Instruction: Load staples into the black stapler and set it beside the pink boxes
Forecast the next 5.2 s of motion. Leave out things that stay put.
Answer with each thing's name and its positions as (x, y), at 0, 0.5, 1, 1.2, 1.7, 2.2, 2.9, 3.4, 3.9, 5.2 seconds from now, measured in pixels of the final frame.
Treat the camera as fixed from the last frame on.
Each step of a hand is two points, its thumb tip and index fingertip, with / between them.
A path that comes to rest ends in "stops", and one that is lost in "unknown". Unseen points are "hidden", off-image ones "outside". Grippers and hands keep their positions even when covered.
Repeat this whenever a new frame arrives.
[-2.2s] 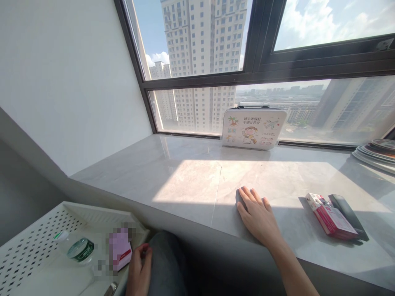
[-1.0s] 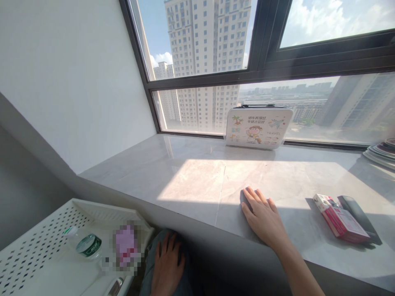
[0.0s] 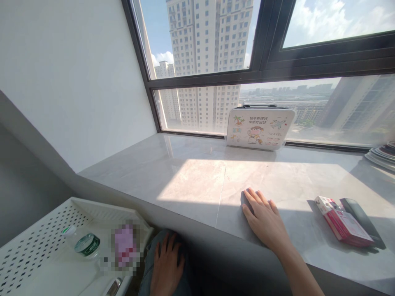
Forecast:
black stapler: (362, 221) (362, 221) (362, 221) (362, 221) (362, 221) (362, 221) (362, 221) (362, 221) (265, 195) (274, 203)
pink staple box: (351, 225) (351, 225) (351, 225) (351, 225) (351, 225) (351, 225) (351, 225) (351, 225) (256, 197) (216, 193)
small white box: (327, 204) (327, 204) (327, 204) (327, 204) (327, 204) (327, 204) (327, 204) (327, 204) (254, 183) (244, 173)
left hand: (179, 257)/(182, 245) (179, 256)/(181, 245) (179, 256)/(181, 245) (180, 255)/(182, 245) (179, 256)/(182, 245) (180, 252)/(185, 248) (242, 200)/(241, 185) (241, 199)/(240, 186) (244, 189)/(241, 185) (222, 193)/(223, 187)

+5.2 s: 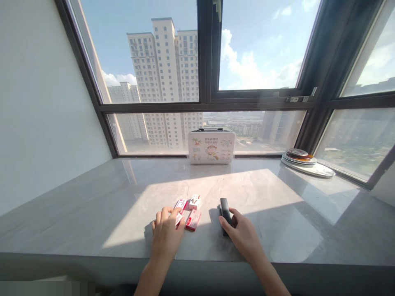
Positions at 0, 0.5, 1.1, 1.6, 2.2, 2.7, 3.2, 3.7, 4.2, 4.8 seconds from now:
black stapler: (225, 215) (225, 221) (210, 213) (222, 210) (221, 211) (229, 211) (222, 212) (223, 213) (216, 212) (213, 212)
pink staple box: (176, 219) (166, 225) stops
pink staple box: (193, 220) (196, 215) (203, 222) (210, 229) (217, 229) (204, 228) (206, 230) (214, 229) (216, 229) (202, 230)
left hand: (180, 218)/(181, 211) (199, 213)/(198, 208) (217, 243)/(216, 221) (203, 238)/(204, 227) (203, 237)/(203, 226) (204, 236)/(203, 226) (201, 236)/(200, 225) (206, 222)/(207, 230) (208, 221)/(208, 222) (204, 233)/(201, 232)
right hand: (224, 218)/(226, 212) (225, 225)/(229, 212) (205, 213)/(205, 209) (248, 207)/(245, 214) (221, 213)/(221, 216) (202, 210)/(202, 213) (217, 227)/(216, 231) (228, 222)/(236, 236) (219, 202)/(223, 202) (207, 211)/(210, 207)

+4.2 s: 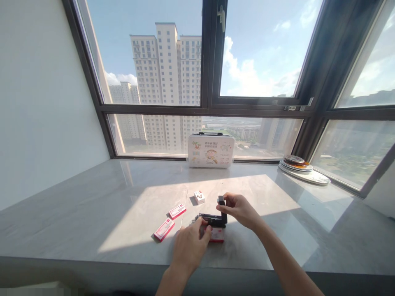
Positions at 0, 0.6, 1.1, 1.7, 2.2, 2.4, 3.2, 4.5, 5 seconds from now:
pink staple box: (164, 229) (164, 229) (163, 231) (160, 226) (158, 222) stops
pink staple box: (177, 211) (177, 211) (177, 211) (184, 210) (188, 202) (188, 204) (188, 204) hidden (186, 201)
pink staple box: (216, 235) (201, 236) hidden hidden hidden hidden hidden hidden hidden
left hand: (208, 227)/(208, 227) (203, 239)/(200, 238) (174, 231)/(170, 230) (183, 227)/(187, 209) (197, 214)/(196, 200) (206, 222)/(210, 218) (208, 226)/(210, 227) (204, 215)/(201, 197) (196, 214)/(196, 204)
right hand: (219, 207)/(223, 207) (206, 217)/(210, 212) (206, 217)/(210, 212) (209, 216)/(211, 212) (217, 210)/(219, 213) (218, 213)/(219, 213) (222, 212)/(220, 207) (217, 217)/(220, 216) (211, 205)/(212, 208)

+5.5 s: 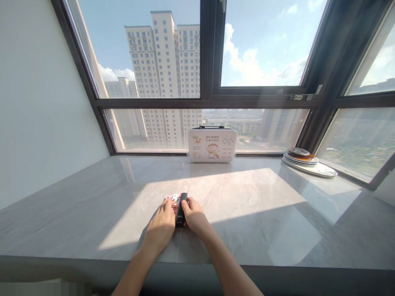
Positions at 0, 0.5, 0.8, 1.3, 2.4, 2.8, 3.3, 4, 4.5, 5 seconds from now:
left hand: (173, 212)/(177, 200) (163, 206)/(170, 203) (190, 214)/(196, 214) (221, 217)/(220, 203) (220, 218)/(218, 203) (219, 217)/(218, 203) (219, 218)/(218, 203) (219, 236)/(213, 216) (217, 233)/(210, 214) (217, 234)/(214, 215)
right hand: (183, 201)/(181, 203) (181, 200)/(179, 198) (217, 203)/(213, 196) (232, 216)/(232, 203) (233, 218)/(232, 205) unknown

